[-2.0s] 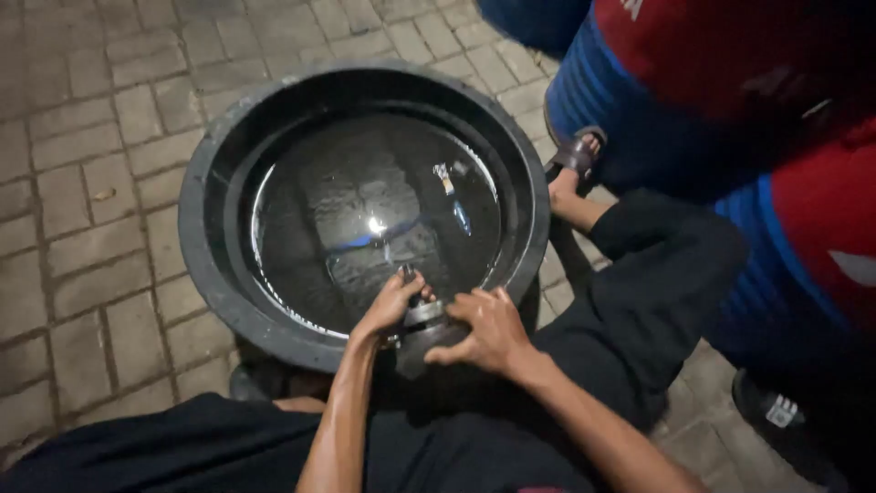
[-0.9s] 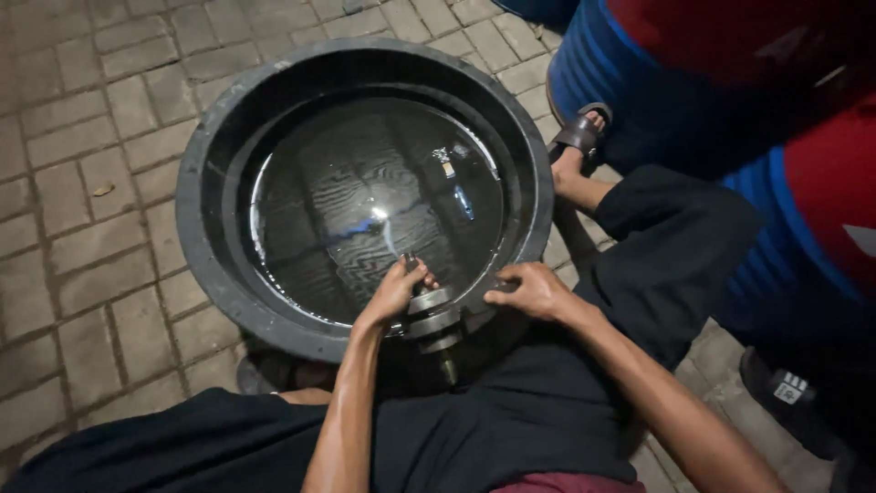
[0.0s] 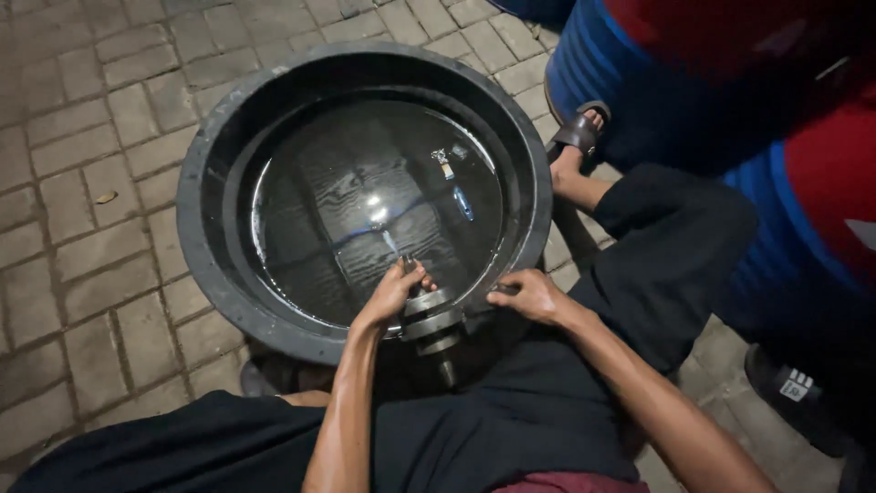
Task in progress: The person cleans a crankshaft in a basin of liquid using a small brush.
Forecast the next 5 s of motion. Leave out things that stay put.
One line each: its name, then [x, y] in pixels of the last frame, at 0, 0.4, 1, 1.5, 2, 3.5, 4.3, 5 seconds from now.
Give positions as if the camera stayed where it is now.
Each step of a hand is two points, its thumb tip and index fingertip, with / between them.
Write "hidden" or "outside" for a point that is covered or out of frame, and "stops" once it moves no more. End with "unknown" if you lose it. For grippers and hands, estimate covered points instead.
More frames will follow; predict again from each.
dark scrubbing brush: [479, 312] [454, 314] [482, 308] [475, 313] [472, 316] [503, 266] [490, 266] [490, 265]
right hand: [486, 306]/[494, 296] [463, 313]/[475, 301] [490, 300]/[502, 293] [482, 309]/[496, 290] [480, 317]/[491, 298] [531, 255]/[508, 283] [520, 243]/[484, 279] [518, 239]/[482, 270]

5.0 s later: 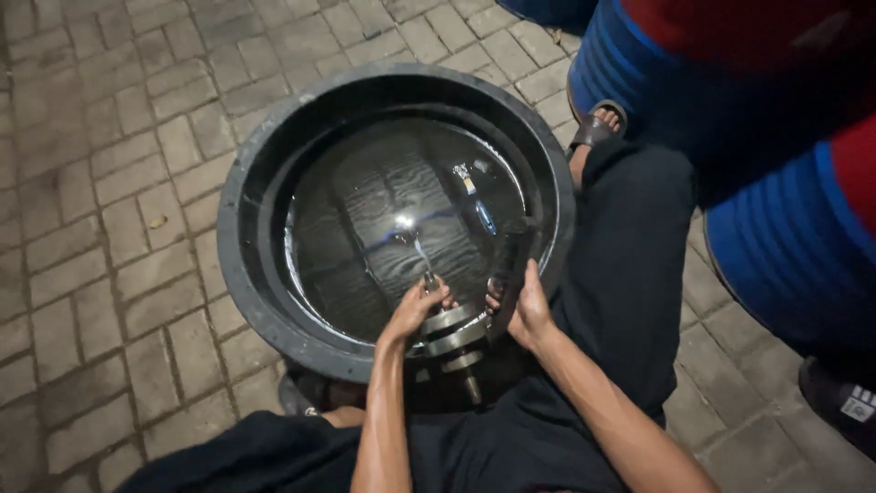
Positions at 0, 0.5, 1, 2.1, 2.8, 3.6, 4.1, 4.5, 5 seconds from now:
metal crankshaft: [453, 334] [459, 336] [456, 332] [449, 328] [455, 328] [437, 321] [444, 318] [436, 322] [440, 323]
dark scrubbing brush: [511, 277] [512, 274] [505, 293] [485, 329] [496, 305] [439, 352] [452, 339] [436, 361] [441, 354]
right hand: [539, 250]/[502, 282] [541, 250]/[509, 285] [518, 284]/[510, 285] [496, 303]/[503, 316] [510, 283]/[518, 299] [444, 312]/[455, 320] [462, 301]/[472, 308] [447, 319]/[459, 327] [450, 314]/[458, 315]

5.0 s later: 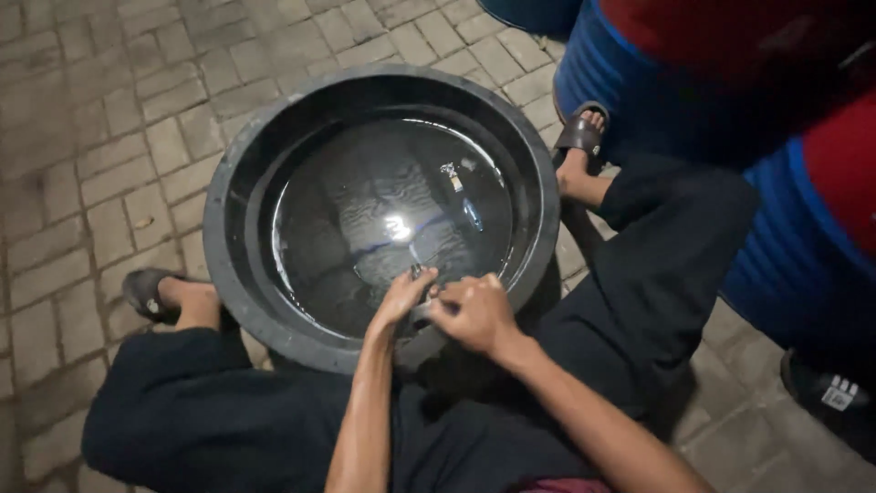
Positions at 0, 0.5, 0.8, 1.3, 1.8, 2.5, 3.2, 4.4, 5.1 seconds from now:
dark scrubbing brush: [420, 346] [442, 333] [439, 338] [430, 340] [430, 345] [447, 328] [435, 329] [452, 335] [446, 330]
right hand: [428, 306]/[438, 309] [451, 293]/[460, 305] [450, 297]/[459, 310] [438, 300]/[448, 310] [434, 304]/[449, 310] [461, 287]/[470, 295] [447, 292]/[458, 301] [465, 301]/[478, 308] [457, 292]/[464, 305]

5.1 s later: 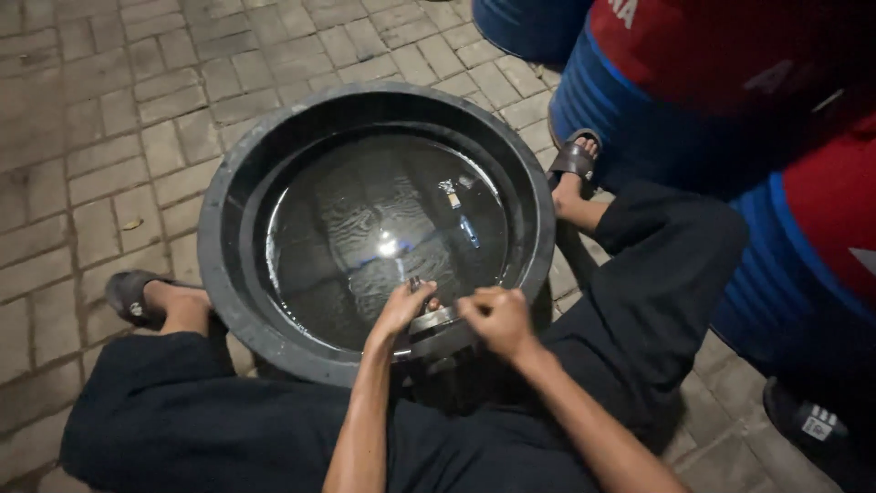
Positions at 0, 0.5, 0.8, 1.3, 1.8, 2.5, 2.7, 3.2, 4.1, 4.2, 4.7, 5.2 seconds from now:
dark scrubbing brush: [448, 341] [439, 350] [479, 320] [482, 325] [480, 325] [426, 359] [450, 343] [469, 328] [423, 360] [472, 326] [476, 315] [471, 322]
right hand: [461, 303]/[467, 316] [451, 308]/[458, 324] [496, 295]/[500, 312] [500, 303]/[501, 314] [496, 304]/[500, 321] [434, 319]/[443, 321] [463, 307]/[467, 318] [481, 297]/[482, 311] [436, 317]/[445, 329] [483, 298]/[486, 312] [493, 292]/[495, 311] [481, 295]/[483, 309]

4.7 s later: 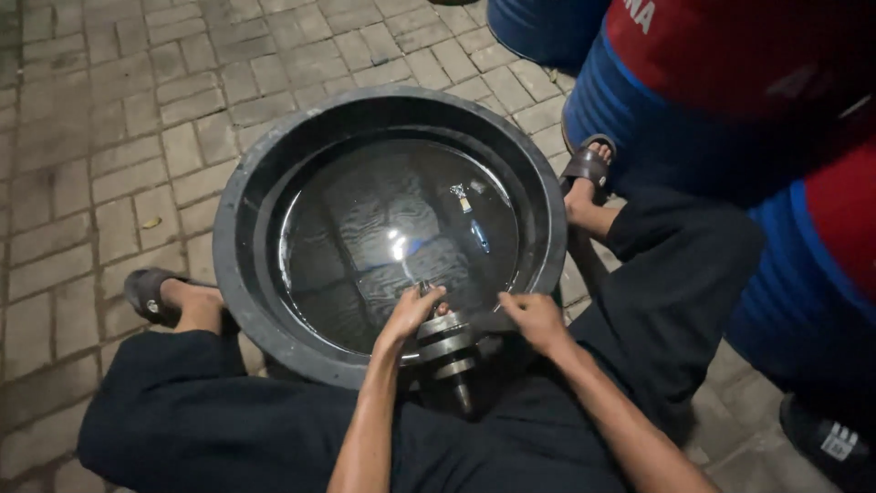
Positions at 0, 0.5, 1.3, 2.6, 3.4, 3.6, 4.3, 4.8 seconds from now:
dark scrubbing brush: [487, 322] [482, 328] [442, 360] [472, 326] [475, 329] [490, 321] [465, 343] [453, 358]
right hand: [505, 298]/[506, 318] [492, 302]/[495, 316] [446, 320]/[460, 330] [487, 296]/[488, 320] [485, 301]/[491, 315] [505, 295]/[508, 308] [478, 305]/[483, 322] [464, 316]/[474, 325]

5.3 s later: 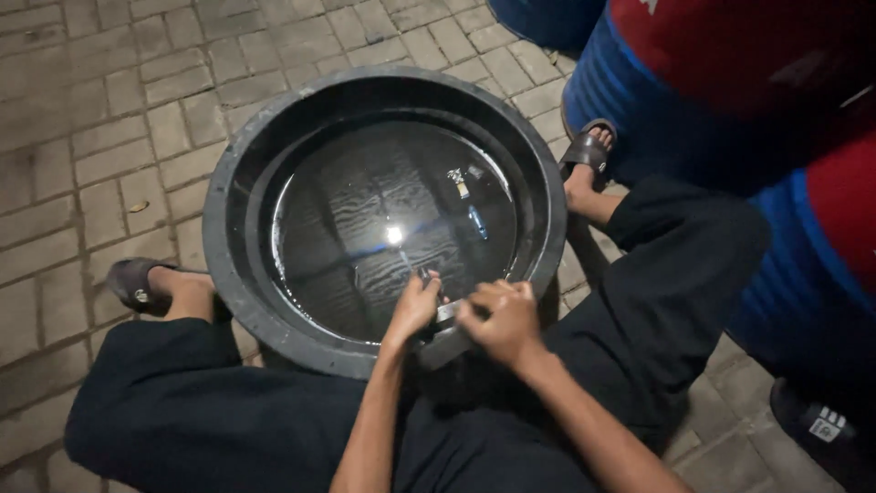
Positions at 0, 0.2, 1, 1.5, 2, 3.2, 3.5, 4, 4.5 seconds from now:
dark scrubbing brush: [445, 346] [458, 336] [446, 347] [435, 352] [432, 347] [479, 313] [451, 332] [474, 318] [488, 309]
left hand: [438, 283]/[438, 281] [434, 281]/[434, 278] [440, 282]/[442, 280] [435, 281]/[437, 282] [429, 274]/[436, 278] [420, 260]/[432, 273] stops
right hand: [454, 306]/[467, 312] [471, 297]/[482, 306] [457, 306]/[471, 317] [443, 312]/[462, 322] [443, 306]/[462, 315] [487, 282]/[498, 299] [460, 293]/[479, 298] [482, 284]/[494, 301] [498, 283]/[506, 303]

